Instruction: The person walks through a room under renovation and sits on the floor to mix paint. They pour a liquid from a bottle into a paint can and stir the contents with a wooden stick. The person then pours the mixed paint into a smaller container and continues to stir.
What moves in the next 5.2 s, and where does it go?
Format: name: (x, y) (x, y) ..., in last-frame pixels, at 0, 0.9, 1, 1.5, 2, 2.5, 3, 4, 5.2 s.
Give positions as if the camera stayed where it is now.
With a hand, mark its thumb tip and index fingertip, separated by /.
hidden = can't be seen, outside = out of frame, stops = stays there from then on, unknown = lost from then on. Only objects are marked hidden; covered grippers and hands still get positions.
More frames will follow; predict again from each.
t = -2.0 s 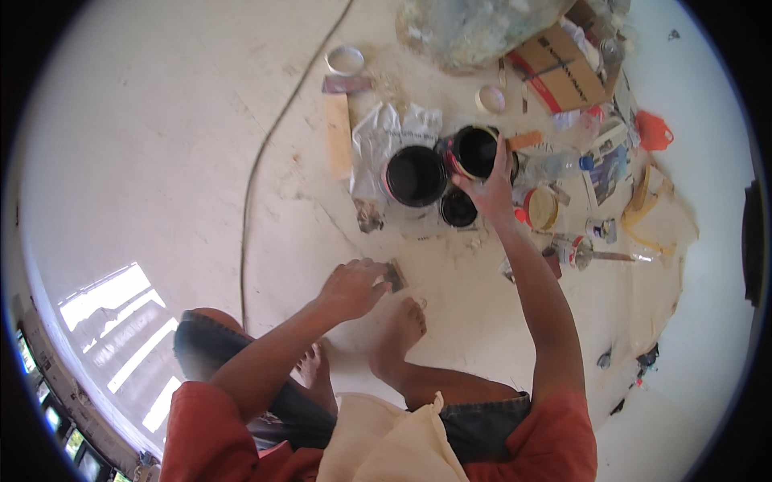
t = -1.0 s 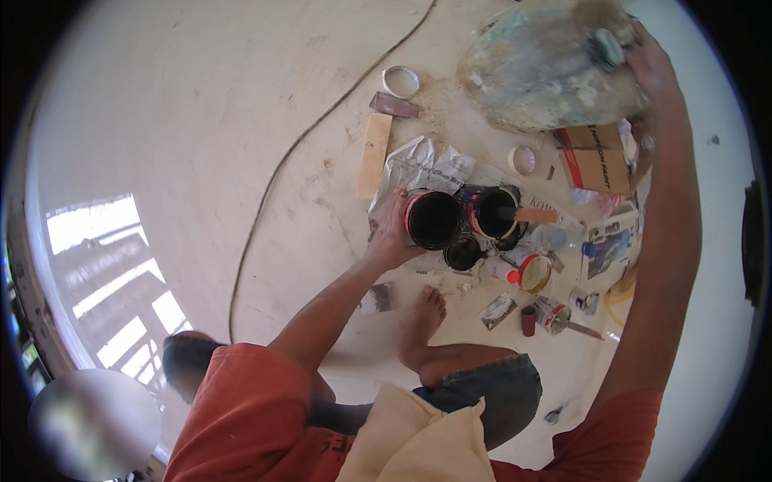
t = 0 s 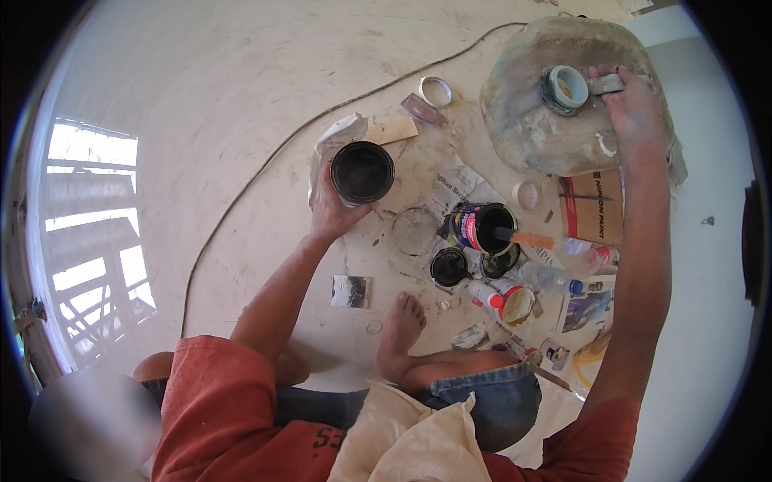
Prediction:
large translucent plastic jerrycan: (569, 99) (535, 86) (526, 82) (538, 103) (522, 117) (494, 122) (502, 117) (503, 106) (505, 104)
crumpled paint-stained newspaper sheet: (332, 147) (324, 169) stops
left hand: (373, 205)/(331, 159) (550, 101)/(524, 66) (544, 97)/(528, 67) (564, 132)/(543, 83) (530, 140)/(502, 90) (477, 150)/(451, 108) (457, 154)/(429, 115) (435, 154)/(408, 116) (434, 153)/(407, 115)
right hand: (619, 66)/(611, 65) (554, 67)/(548, 69) (551, 71)/(541, 74) (675, 160)/(661, 133) (596, 131)/(578, 121) (587, 119)/(566, 109) (620, 131)/(600, 118) (633, 120)/(613, 105) (637, 116)/(617, 101)

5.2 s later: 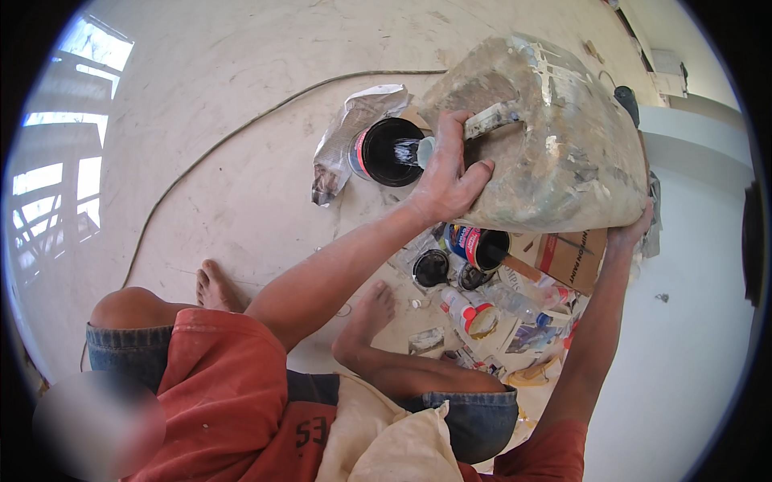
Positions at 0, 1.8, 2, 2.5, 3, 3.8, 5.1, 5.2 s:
open paint can with black rim: (386, 152) (386, 152) (386, 152) (386, 152) (386, 152) (386, 152) (427, 188) (438, 199)
large translucent plastic jerrycan: (539, 137) (597, 198) (620, 205) (612, 208) (603, 195) (586, 200) stops
wooden stirring stick: (519, 266) (519, 266) (519, 266) (519, 266) (519, 266) (520, 268) (527, 282) (529, 282)
crumpled paint-stained newspaper sheet: (341, 136) (341, 136) (341, 136) (341, 136) (341, 136) (341, 136) (391, 136) (403, 146)
left hand: (485, 165)/(471, 116) (507, 198)/(509, 162) (616, 160)/(582, 112) (633, 167)/(595, 100) (622, 180)/(614, 114) (403, 272)/(407, 263) (396, 221)/(389, 146) (405, 231)/(404, 158)
right hand: (646, 198)/(634, 177) (693, 187)/(675, 173) (690, 196)/(677, 176) (685, 201)/(677, 188) (655, 211)/(650, 196) (516, 263)/(511, 265) (547, 301)/(544, 297) (550, 301)/(546, 296)

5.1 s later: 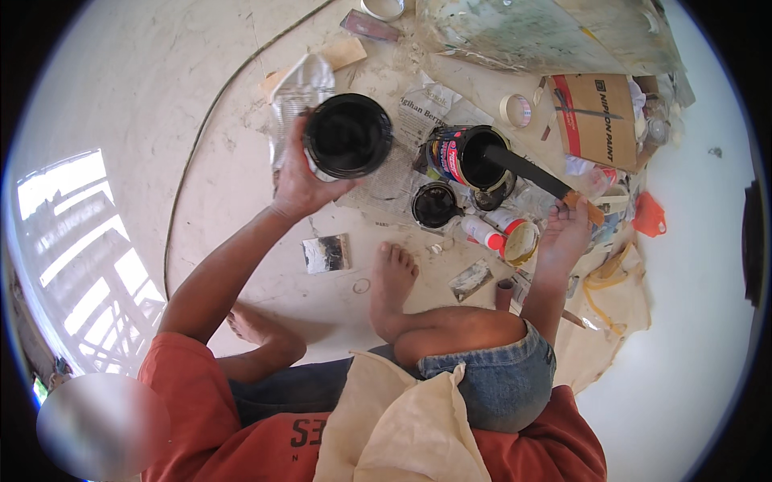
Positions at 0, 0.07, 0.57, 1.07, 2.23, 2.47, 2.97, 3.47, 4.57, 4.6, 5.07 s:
open paint can with black rim: (347, 136) (366, 142) (401, 159) stops
wooden stirring stick: (549, 183) (549, 182) (465, 155) (411, 156) (437, 155) (451, 155) (434, 148) (412, 176) (454, 130) (449, 125) (377, 126)
crumpled paint-stained newspaper sheet: (296, 102) (312, 104) (343, 120) (345, 133) stops
left hand: (355, 180)/(302, 113) (370, 186)/(322, 114) (401, 193)/(377, 128) (319, 197)/(326, 163) (303, 277)/(306, 262) (299, 287)/(303, 271) stops
right hand: (584, 198)/(579, 193) (587, 198)/(581, 192) (457, 153)/(461, 139) (424, 153)/(421, 148) (432, 152)/(427, 146) (440, 151)/(440, 145) (420, 147)/(416, 138) (401, 170)/(400, 162) (431, 136)/(438, 119) (432, 138)/(444, 117) (450, 177)/(518, 148)

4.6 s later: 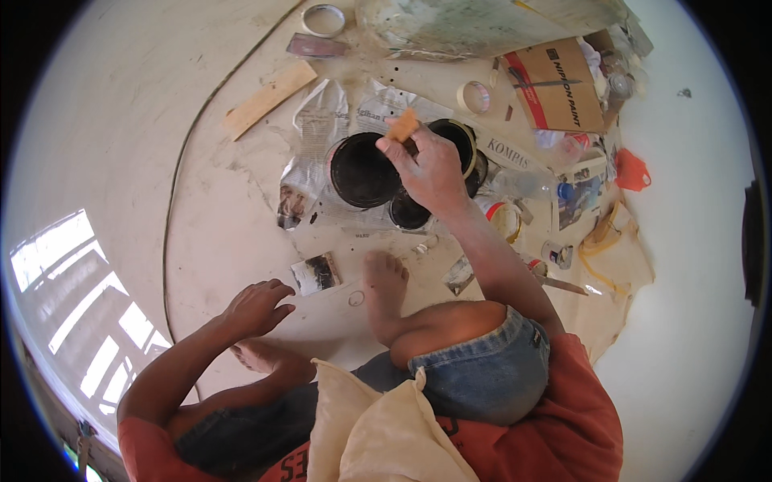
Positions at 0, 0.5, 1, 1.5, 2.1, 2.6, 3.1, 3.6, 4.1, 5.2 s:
paint can with gold rim: (454, 143) (442, 149) (441, 163) (410, 167) (423, 168) (457, 163) (428, 137) (428, 137) (428, 137) hidden
wooden stirring stick: (403, 128) (335, 143) (335, 143) (335, 143) (335, 143) (335, 143) (335, 143) (335, 143) (335, 143) (405, 127)
round paint can lid: (476, 172) (476, 172) (476, 172) (476, 172) (476, 172) (476, 172) (476, 172) (462, 157) (446, 142) hidden
right hand: (391, 143)/(400, 120) (420, 177)/(482, 134) (440, 195)/(456, 135) (429, 198)/(390, 145) (430, 202)/(413, 142) (436, 196)/(495, 151) (431, 175)/(472, 135) (447, 184)/(482, 145) (430, 168)/(473, 144) (377, 137)/(394, 132)

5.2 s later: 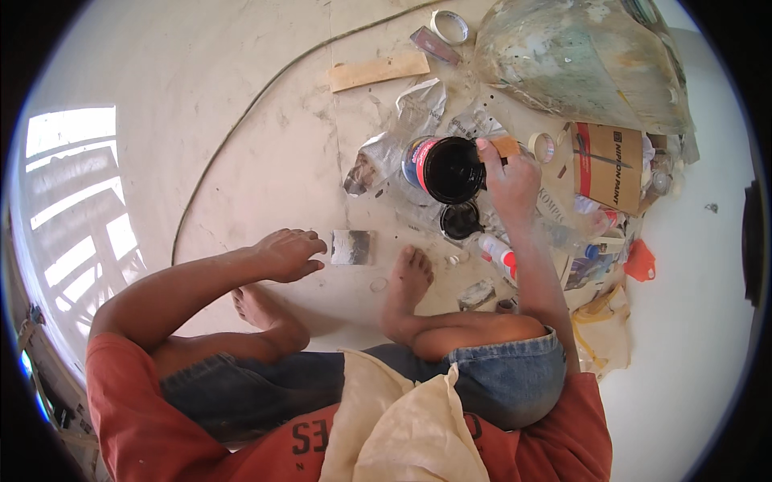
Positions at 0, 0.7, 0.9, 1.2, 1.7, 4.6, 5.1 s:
wooden stirring stick: (502, 148) (475, 171) (508, 161) (485, 165) (502, 149) (495, 153) (471, 161)
left hand: (318, 269)/(321, 254) (328, 273)/(326, 260) (344, 267)/(343, 256) (345, 270)/(344, 258) (352, 267)/(350, 255) (346, 264)/(343, 252) (339, 265)/(338, 253)
right hand: (475, 146)/(486, 148) (476, 170)/(475, 168) (496, 157)/(498, 152) (477, 159)/(476, 162) (495, 145)/(494, 142) (489, 148)/(488, 142) (472, 157)/(468, 152)

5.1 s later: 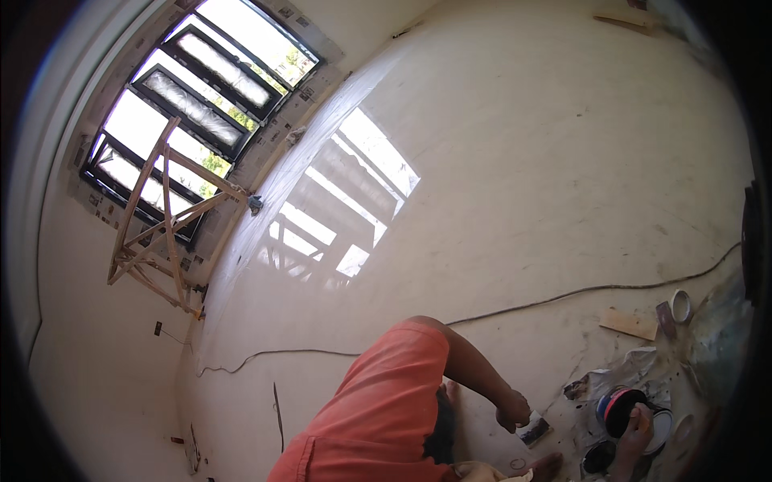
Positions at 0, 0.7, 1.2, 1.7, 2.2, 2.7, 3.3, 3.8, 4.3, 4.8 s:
wooden stirring stick: (637, 412) (649, 414) (638, 413) (637, 420) (656, 422) (647, 414) (639, 422) (645, 423) (653, 417) (641, 415)
left hand: (507, 432)/(512, 425) (508, 433)/(514, 425) (507, 432)/(512, 425) (504, 435)/(509, 428) (503, 446)/(504, 441) stops
right hand: (639, 410)/(639, 406) (649, 411)/(652, 410) (639, 412)/(639, 409) (636, 417)/(635, 418) (650, 416)/(650, 416) (646, 412)/(649, 409) (638, 421)/(638, 420) (641, 423)/(642, 422) (650, 415)/(651, 413) (641, 414)/(643, 411)

